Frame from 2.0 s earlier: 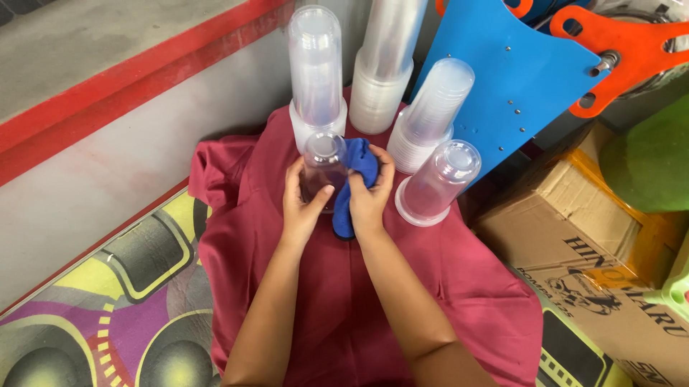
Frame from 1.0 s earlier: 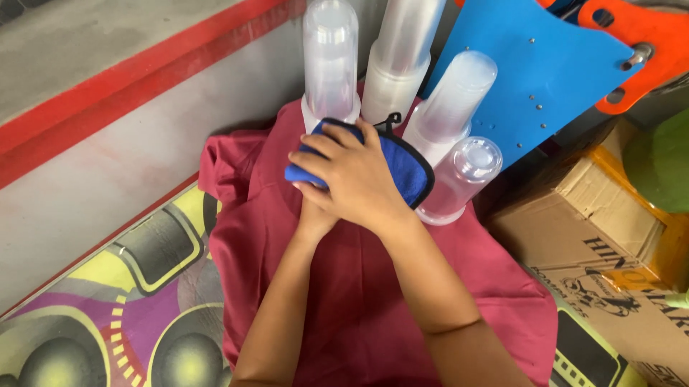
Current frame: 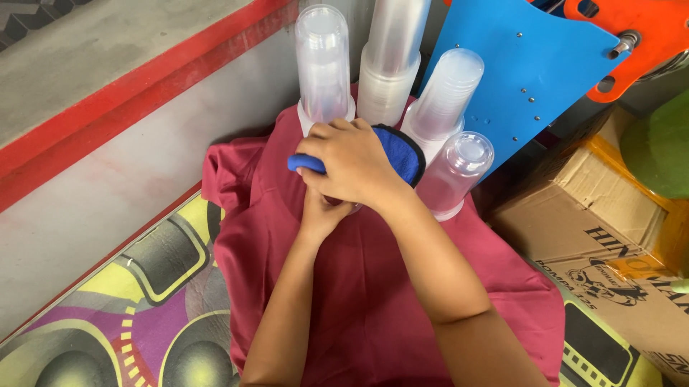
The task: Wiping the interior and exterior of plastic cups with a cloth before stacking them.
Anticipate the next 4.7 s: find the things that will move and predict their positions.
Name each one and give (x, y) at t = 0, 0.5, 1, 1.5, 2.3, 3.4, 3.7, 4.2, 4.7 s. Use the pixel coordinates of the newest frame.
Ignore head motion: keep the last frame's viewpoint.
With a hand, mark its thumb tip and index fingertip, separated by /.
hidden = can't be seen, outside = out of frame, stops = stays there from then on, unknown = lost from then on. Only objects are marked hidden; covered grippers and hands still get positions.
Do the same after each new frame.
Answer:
blue cloth with black trim: (394, 156) (342, 159) (398, 155) (403, 160) (387, 175) (364, 167) (374, 175) (368, 183) (360, 181)
clear plastic cup: (337, 202) (330, 192) (336, 199) (339, 190) hidden (344, 161) (348, 163) (336, 173) (324, 175)
left hand: (367, 198)/(344, 161) (367, 199)/(328, 152) (358, 199)/(336, 157) (360, 201)/(334, 154) (366, 198)/(332, 155) (358, 205)/(330, 155) (351, 206)/(334, 157) (352, 200)/(319, 155) (348, 202)/(307, 163)
right hand: (304, 170)/(303, 154) (319, 144)/(327, 129) (317, 171)/(312, 157) (307, 152)/(315, 139) (298, 173)/(301, 151) (341, 172)/(372, 149) (355, 167)/(381, 144) (389, 174)/(384, 140) (373, 161)/(365, 129)

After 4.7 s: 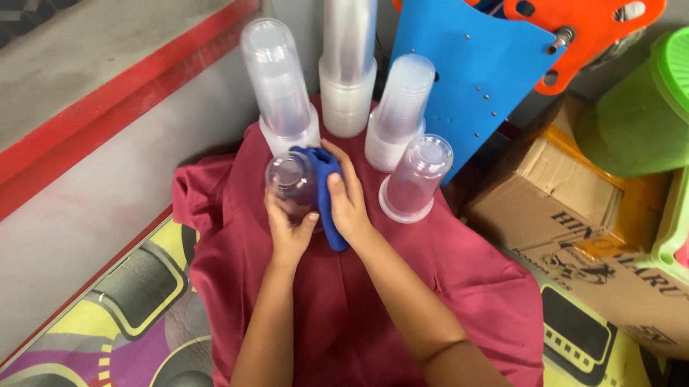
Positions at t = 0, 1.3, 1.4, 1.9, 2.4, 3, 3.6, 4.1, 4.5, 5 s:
blue cloth with black trim: (325, 191) (367, 176) (321, 184) (332, 188) (310, 168) (324, 164) (371, 183) (324, 183) (341, 189) (346, 210)
clear plastic cup: (293, 187) (316, 214) (308, 198) (311, 192) (310, 208) (312, 192) (311, 186) (310, 181) (321, 178) (327, 190)
left hand: (319, 213)/(274, 177) (340, 222)/(302, 175) (339, 218)/(297, 174) (339, 217)/(296, 174) (351, 214)/(294, 166) (337, 220)/(301, 170) (342, 221)/(303, 179) (338, 217)/(303, 174) (328, 225)/(300, 175) (335, 219)/(309, 177)
right hand: (335, 171)/(325, 139) (273, 170)/(275, 159) (291, 154)/(289, 139) (327, 158)/(321, 144) (284, 161)/(292, 142) (305, 153)/(312, 135) (282, 166)/(290, 144) (310, 173)/(316, 154) (338, 185)/(349, 161) (355, 189)/(359, 165)

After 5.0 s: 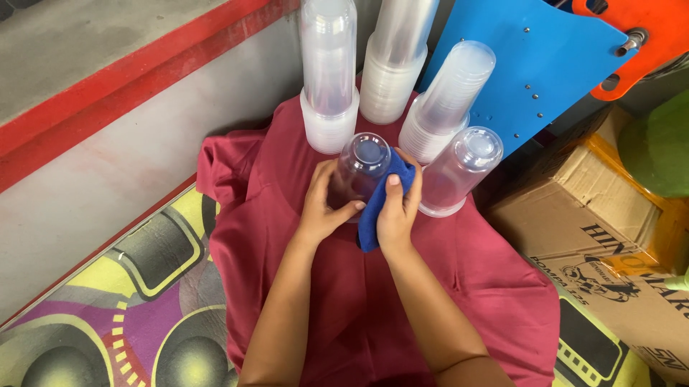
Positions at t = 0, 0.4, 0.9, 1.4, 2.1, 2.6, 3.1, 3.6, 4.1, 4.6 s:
blue cloth with black trim: (382, 196) (417, 174) (358, 158) (365, 190) (394, 192) (325, 200) (330, 204) (326, 209) (374, 236) (448, 264)
clear plastic cup: (361, 174) (356, 175) (350, 176) (344, 177) (269, 172) (262, 171) (303, 159) (320, 163) (364, 180) (420, 174)
short stack of clear plastic cups: (459, 171) (459, 171) (459, 171) (459, 171) (478, 163) (506, 238) stops
left hand: (365, 204)/(345, 159) (372, 211)/(350, 168) (355, 210)/(349, 160) (323, 181)/(327, 152) (249, 181)/(256, 160) (254, 191)/(264, 162) (343, 189)/(284, 152) (343, 195)/(298, 152) (377, 222)/(349, 152) (429, 213)/(406, 148)
right hand: (394, 175)/(400, 151) (331, 182)/(325, 154) (337, 146)/(343, 131) (383, 150)/(368, 142) (454, 170)/(431, 161) (325, 183)/(325, 166) (327, 178)/(341, 170) (327, 240)/(321, 192) (384, 249)/(369, 206) (453, 268)/(446, 232)

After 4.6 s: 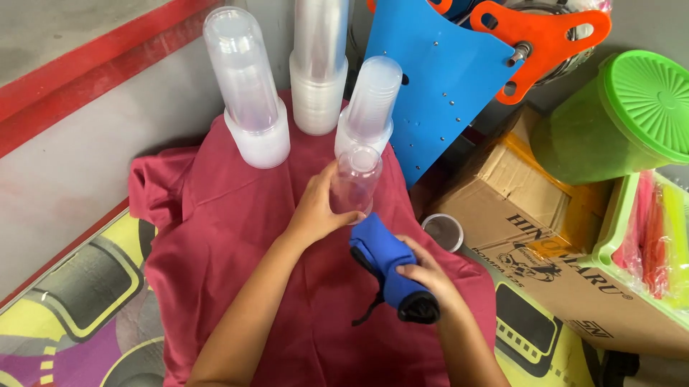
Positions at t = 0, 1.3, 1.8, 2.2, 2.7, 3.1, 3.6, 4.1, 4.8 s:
blue cloth with black trim: (390, 267) (365, 263) (319, 268) (251, 179) (251, 177) (251, 174) (250, 172) (253, 189) (253, 189)
left hand: (367, 220)/(340, 158) (271, 124)/(228, 88) (272, 121)/(229, 94) (268, 119)/(225, 90) (271, 124)/(226, 69) (272, 115)/(235, 76) (253, 49)/(217, 11) (257, 55)/(237, 14) (274, 49)/(241, 15)
right hand: (394, 271)/(387, 236) (376, 282)/(354, 242) (348, 283)/(310, 242) (278, 198)/(251, 162) (273, 196)/(255, 161) (272, 196)/(258, 162) (271, 193)/(259, 162) (238, 155)/(300, 99) (241, 146)/(289, 102)

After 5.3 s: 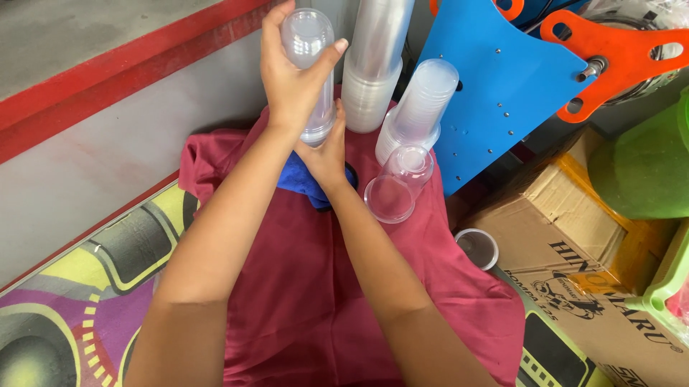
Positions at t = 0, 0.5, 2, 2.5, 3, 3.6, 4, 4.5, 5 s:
blue cloth with black trim: (304, 181) (304, 181) (304, 181) (304, 181) (297, 184) (317, 219) (292, 222) (281, 199) (305, 204)
clear plastic cup: (311, 70) (311, 71) (301, 44) (147, 46) (216, 183) (279, 188) (274, 178) (282, 190) (317, 212)
left hand: (340, 43)/(293, 7) (331, 50)/(288, 3) outside (12, 18)/(26, 7) (156, 180)/(191, 165) (250, 200)/(246, 161) (272, 202)/(275, 162) (295, 228)/(301, 179) (296, 229)/(303, 179)
right hand: (288, 135)/(340, 100) (292, 135)/(338, 101) (288, 135)/(329, 101) (292, 137)/(348, 99) (301, 203)/(300, 180) (327, 216)/(323, 205) (309, 239)/(314, 199) (308, 246)/(286, 220) (323, 244)/(327, 184)

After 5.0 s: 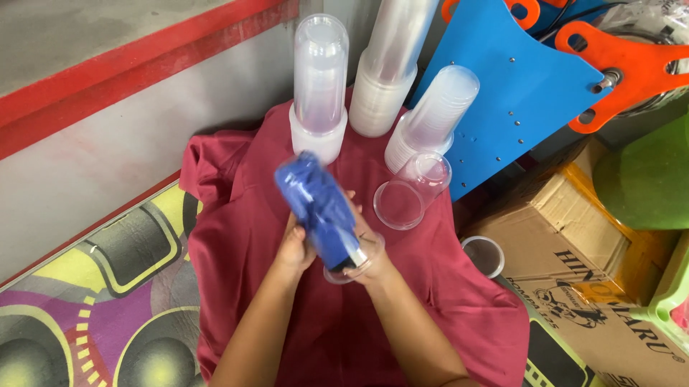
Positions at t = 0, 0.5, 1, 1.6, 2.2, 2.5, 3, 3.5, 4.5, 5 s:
blue cloth with black trim: (320, 210) (309, 195) (305, 207) (318, 209) (332, 202) (321, 188) (336, 205) (312, 210) (332, 189) (341, 206)
clear plastic cup: (328, 217) (330, 215) (319, 222) (327, 220) (336, 208) (334, 205) (343, 214) (316, 209) hidden hidden
left hand: (308, 234)/(314, 182) (316, 222)/(333, 188) (303, 224)/(322, 187) (318, 234)/(329, 185) (328, 217)/(318, 175) (354, 212)/(323, 172) (366, 245)/(319, 172) (343, 235)/(268, 185) (341, 222)/(309, 174) (356, 229)/(322, 185)
right hand: (334, 249)/(338, 188) (315, 240)/(322, 201) (307, 240)/(315, 198) (312, 224)/(321, 192) (324, 226)/(336, 195) (329, 231)/(342, 202) (342, 232)/(356, 206) (322, 252)/(312, 219) (318, 272)/(322, 223) (312, 176)/(305, 145)

